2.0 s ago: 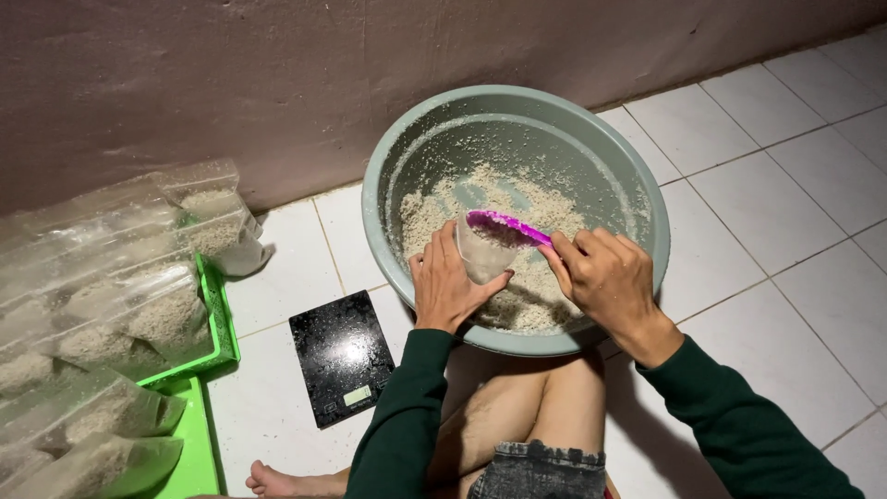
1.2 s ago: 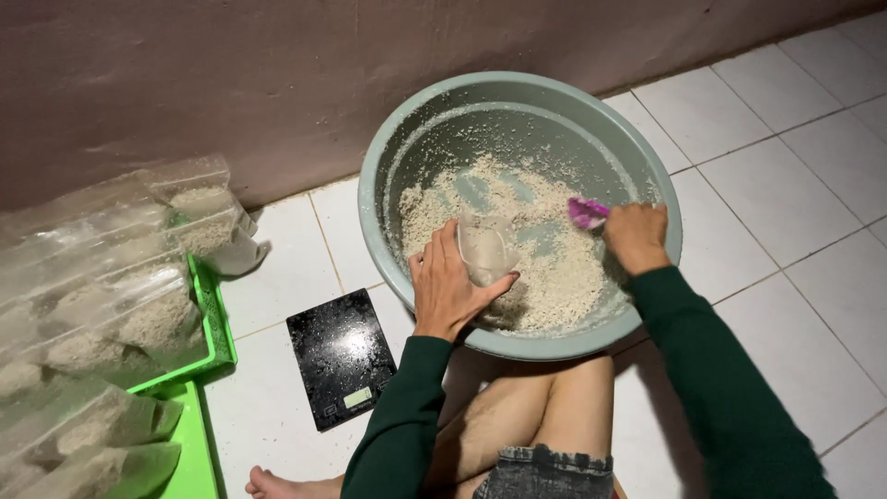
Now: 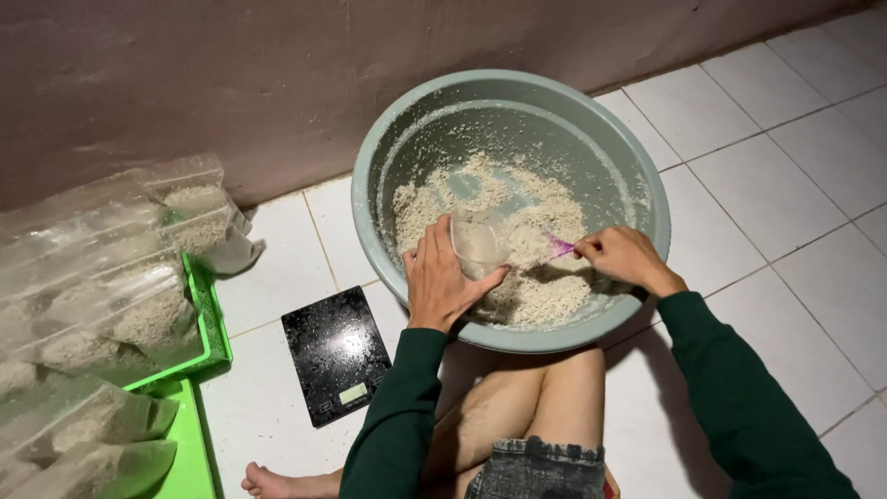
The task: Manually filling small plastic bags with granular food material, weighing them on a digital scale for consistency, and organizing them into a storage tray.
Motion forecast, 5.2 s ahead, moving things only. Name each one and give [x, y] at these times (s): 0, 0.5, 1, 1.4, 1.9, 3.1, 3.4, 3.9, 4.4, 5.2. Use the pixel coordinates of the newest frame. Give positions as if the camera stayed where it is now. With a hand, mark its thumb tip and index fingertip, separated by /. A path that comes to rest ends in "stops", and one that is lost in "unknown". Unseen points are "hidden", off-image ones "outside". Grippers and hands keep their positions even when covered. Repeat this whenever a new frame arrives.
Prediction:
purple plastic scoop: [554, 245] [553, 206] [524, 223] [518, 227] [521, 210] [547, 256] [557, 252] [549, 207] [523, 224] [528, 201]
right hand: [584, 252]/[585, 265] [596, 226]/[587, 231] [556, 239]/[556, 236] [553, 245]/[557, 243] [573, 232]/[571, 234] [573, 256]/[577, 262] [584, 254]/[591, 268] [594, 226]/[579, 230] [557, 245]/[553, 234] [572, 228]/[573, 221]

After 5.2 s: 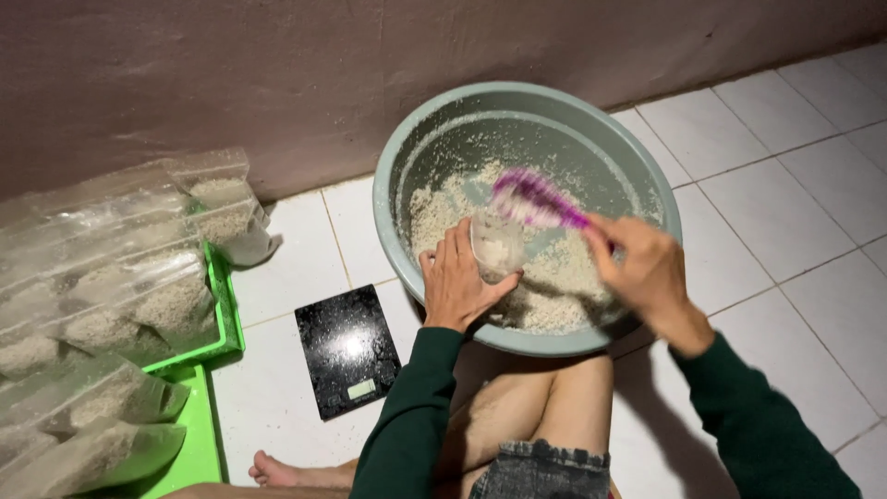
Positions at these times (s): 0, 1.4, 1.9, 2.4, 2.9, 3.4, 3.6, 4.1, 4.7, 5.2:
purple plastic scoop: [549, 205] [561, 266] [576, 212] [544, 223] [539, 228] [533, 237] [542, 225] [560, 273] stops
small clear plastic bag of grains: [496, 245] [496, 246] [496, 247] [498, 247] [498, 246] [496, 249] [498, 246] [498, 249] [492, 263] [481, 266]
left hand: [517, 277]/[469, 217] [516, 274]/[470, 215] [519, 275]/[474, 214] [518, 279]/[472, 213] [518, 276]/[473, 214] [516, 276]/[471, 215] [515, 276]/[472, 215] [516, 265]/[478, 219] [469, 239]/[476, 225] [457, 233]/[452, 232]
right hand: [590, 233]/[592, 227] [588, 267]/[597, 282] [617, 233]/[608, 228] [578, 240]/[570, 235] [576, 244]/[576, 247] [570, 254]/[566, 246] [586, 248]/[582, 236] [585, 266]/[587, 274] [505, 290]/[514, 280] [510, 274]/[511, 276]

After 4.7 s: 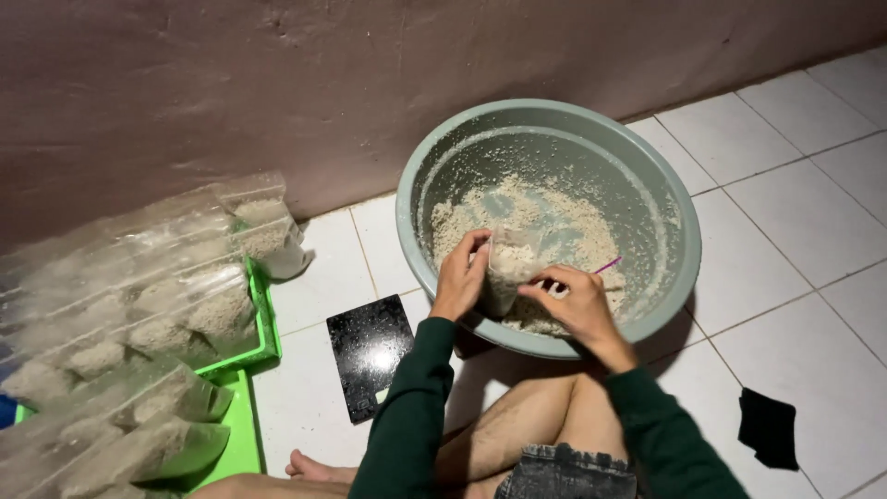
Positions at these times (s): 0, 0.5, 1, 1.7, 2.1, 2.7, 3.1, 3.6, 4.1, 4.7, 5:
small clear plastic bag of grains: [509, 270] [499, 273] [503, 272] [508, 266] [505, 273] [507, 269] [505, 263] [503, 266] [498, 270] [497, 260] [459, 228]
left hand: [486, 248]/[493, 234] [476, 243]/[472, 243] [481, 243]/[482, 235] [480, 253]/[486, 238] [479, 253]/[485, 238] [478, 253]/[484, 239] [475, 248]/[482, 233] [475, 252]/[480, 237] [475, 257]/[467, 227] [461, 240]/[455, 241] [425, 217]/[422, 222]
right hand: [522, 295]/[531, 286] [525, 279]/[527, 281] [524, 231]/[525, 227] [508, 228]/[504, 216] [516, 249]/[506, 236] [518, 232]/[509, 233] [559, 263]/[547, 245] [556, 255]/[562, 259] [520, 285]/[525, 274] [533, 246]/[538, 248] [505, 201]/[508, 206]

